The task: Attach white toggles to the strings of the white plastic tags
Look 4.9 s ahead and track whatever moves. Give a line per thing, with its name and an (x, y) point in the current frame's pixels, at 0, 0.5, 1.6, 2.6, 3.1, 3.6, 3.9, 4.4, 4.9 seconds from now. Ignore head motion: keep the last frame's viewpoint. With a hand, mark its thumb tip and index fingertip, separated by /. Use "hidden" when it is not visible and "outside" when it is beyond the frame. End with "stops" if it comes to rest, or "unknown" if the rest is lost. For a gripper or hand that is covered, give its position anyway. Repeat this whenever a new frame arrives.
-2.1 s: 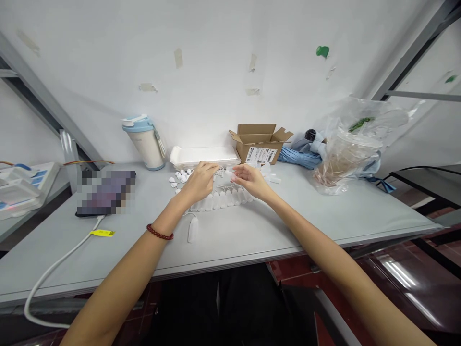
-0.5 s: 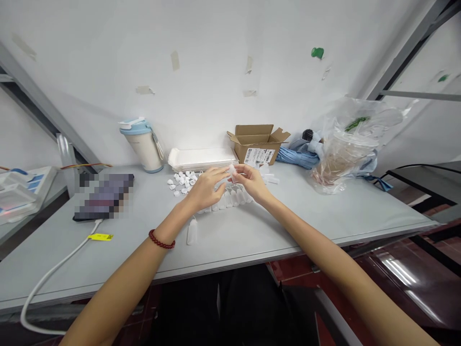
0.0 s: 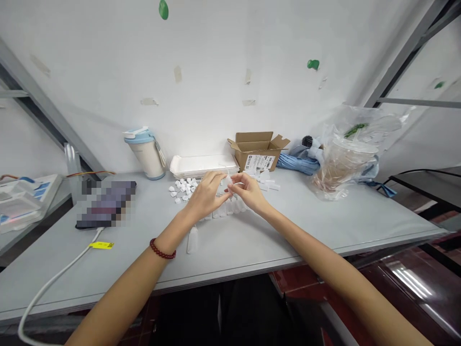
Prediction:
white translucent plastic tag: (228, 183) (221, 200) (204, 246) (201, 242) stops
left hand: (231, 192)/(231, 178) (223, 212)/(226, 194) (199, 258)/(201, 239) (198, 257)/(196, 230) (196, 257)/(194, 231) (178, 227)/(178, 219) (181, 223)/(184, 219) (193, 190)/(201, 189) (206, 191)/(216, 189)
right hand: (228, 185)/(233, 181) (217, 200)/(223, 196) (197, 243)/(206, 244) (201, 260)/(202, 237) (198, 257)/(200, 236) (200, 259)/(200, 237) (200, 259)/(200, 236) (221, 192)/(225, 192) (235, 182)/(231, 184)

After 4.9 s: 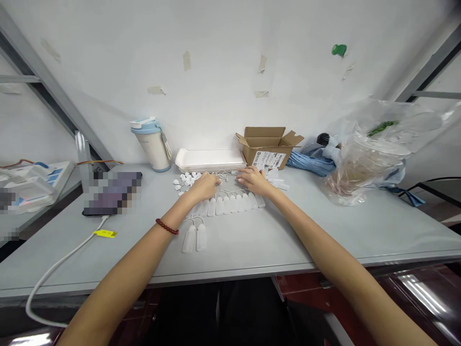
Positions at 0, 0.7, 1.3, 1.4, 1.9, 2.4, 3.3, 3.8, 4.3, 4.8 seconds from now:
white translucent plastic tag: hidden hidden (242, 179) (242, 179) (231, 174) (230, 177) (236, 176) (237, 175) (231, 186) (215, 238)
left hand: (210, 186)/(221, 185) (211, 187)/(221, 188) (207, 178)/(216, 169) (207, 177)/(214, 168) (216, 181)/(224, 174) (220, 181)/(230, 173) (229, 189)/(239, 180) (228, 180)/(234, 179) (234, 194)/(234, 175) (218, 251)/(219, 229)
right hand: (240, 178)/(236, 180) (243, 177)/(241, 182) (243, 182)/(241, 183) (244, 182)/(242, 183) (234, 176)/(238, 177) (232, 180)/(232, 173) (235, 179)/(235, 173) (235, 177)/(239, 173) (232, 182)/(229, 181) (222, 244)/(228, 245)

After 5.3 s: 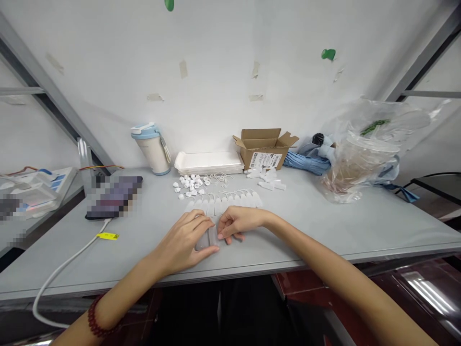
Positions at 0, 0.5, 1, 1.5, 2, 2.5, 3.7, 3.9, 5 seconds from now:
white translucent plastic tag: hidden hidden hidden hidden hidden (265, 179) (230, 183) stops
left hand: (216, 247)/(216, 230) (212, 247)/(213, 228) (194, 253)/(190, 226) (194, 253)/(190, 229) (210, 184)/(216, 187) (204, 177)/(215, 174) (221, 185)/(231, 175) (223, 186)/(233, 175) (234, 194)/(234, 178)
right hand: (219, 241)/(224, 240) (218, 244)/(220, 241) (214, 247)/(213, 242) (213, 243)/(215, 242) (248, 179)/(249, 183) (272, 185)/(266, 182) (231, 187)/(227, 181) (231, 188)/(226, 175) (232, 183)/(231, 178)

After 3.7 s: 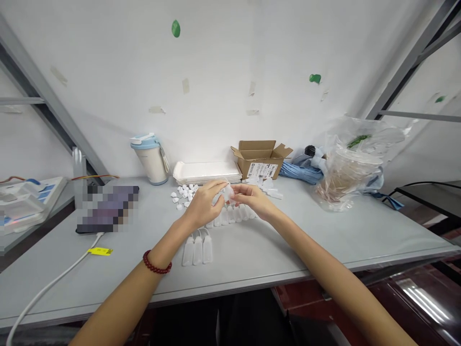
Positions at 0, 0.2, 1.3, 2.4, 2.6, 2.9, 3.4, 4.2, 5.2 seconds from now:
white translucent plastic tag: (229, 192) (229, 193) (232, 192) (221, 249) (218, 247) stops
left hand: (221, 195)/(231, 184) (224, 196)/(233, 185) (234, 203)/(234, 187) (224, 259)/(220, 240) (221, 260)/(220, 241) (218, 260)/(218, 242) (214, 257)/(215, 244) (203, 203)/(201, 204) (200, 186)/(210, 182)
right hand: (231, 197)/(227, 191) (231, 197)/(226, 185) (232, 193)/(231, 188) (224, 250)/(227, 247) (225, 250)/(227, 248) (227, 255)/(229, 249) (227, 257)/(227, 254) (236, 212)/(236, 213) (259, 185)/(250, 177)

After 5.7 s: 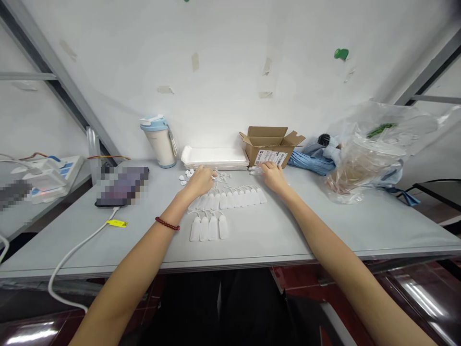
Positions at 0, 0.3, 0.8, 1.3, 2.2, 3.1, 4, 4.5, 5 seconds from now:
white translucent plastic tag: (256, 170) (255, 170) (243, 169) (236, 173) (237, 176) (240, 179) (237, 178) (237, 191) (236, 226)
left hand: (207, 178)/(217, 177) (214, 173)/(221, 172) (225, 166)/(225, 168) (227, 169)/(226, 166) (233, 169)/(232, 169) (239, 174)/(237, 177) (240, 184)/(234, 176) (242, 201)/(240, 184) (241, 244)/(236, 224)
right hand: (266, 173)/(258, 165) (264, 172)/(257, 166) (246, 175)/(243, 170) (240, 179)/(236, 173) (240, 181)/(236, 185) (245, 180)/(240, 189) (240, 182)/(235, 173) (240, 191)/(234, 187) (246, 222)/(241, 225)

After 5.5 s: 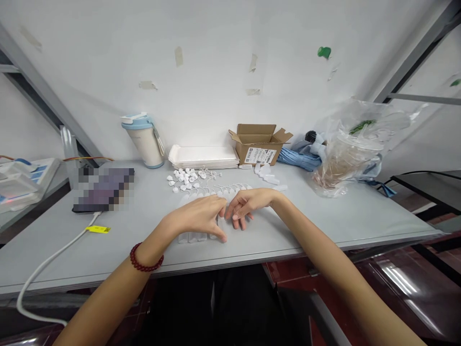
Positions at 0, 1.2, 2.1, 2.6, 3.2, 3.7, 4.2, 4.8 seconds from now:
left hand: (228, 242)/(220, 219) (214, 204)/(215, 202) (213, 206)/(215, 206) (216, 207)/(216, 206) (208, 206)/(207, 208) (215, 186)/(204, 195) (199, 176)/(200, 180) (207, 179)/(216, 182)
right hand: (233, 220)/(226, 222) (234, 229)/(225, 231) (230, 232)/(223, 235) (230, 231)/(223, 236) (229, 230)/(222, 233) (232, 227)/(221, 227) (253, 169)/(248, 167) (258, 175)/(247, 170)

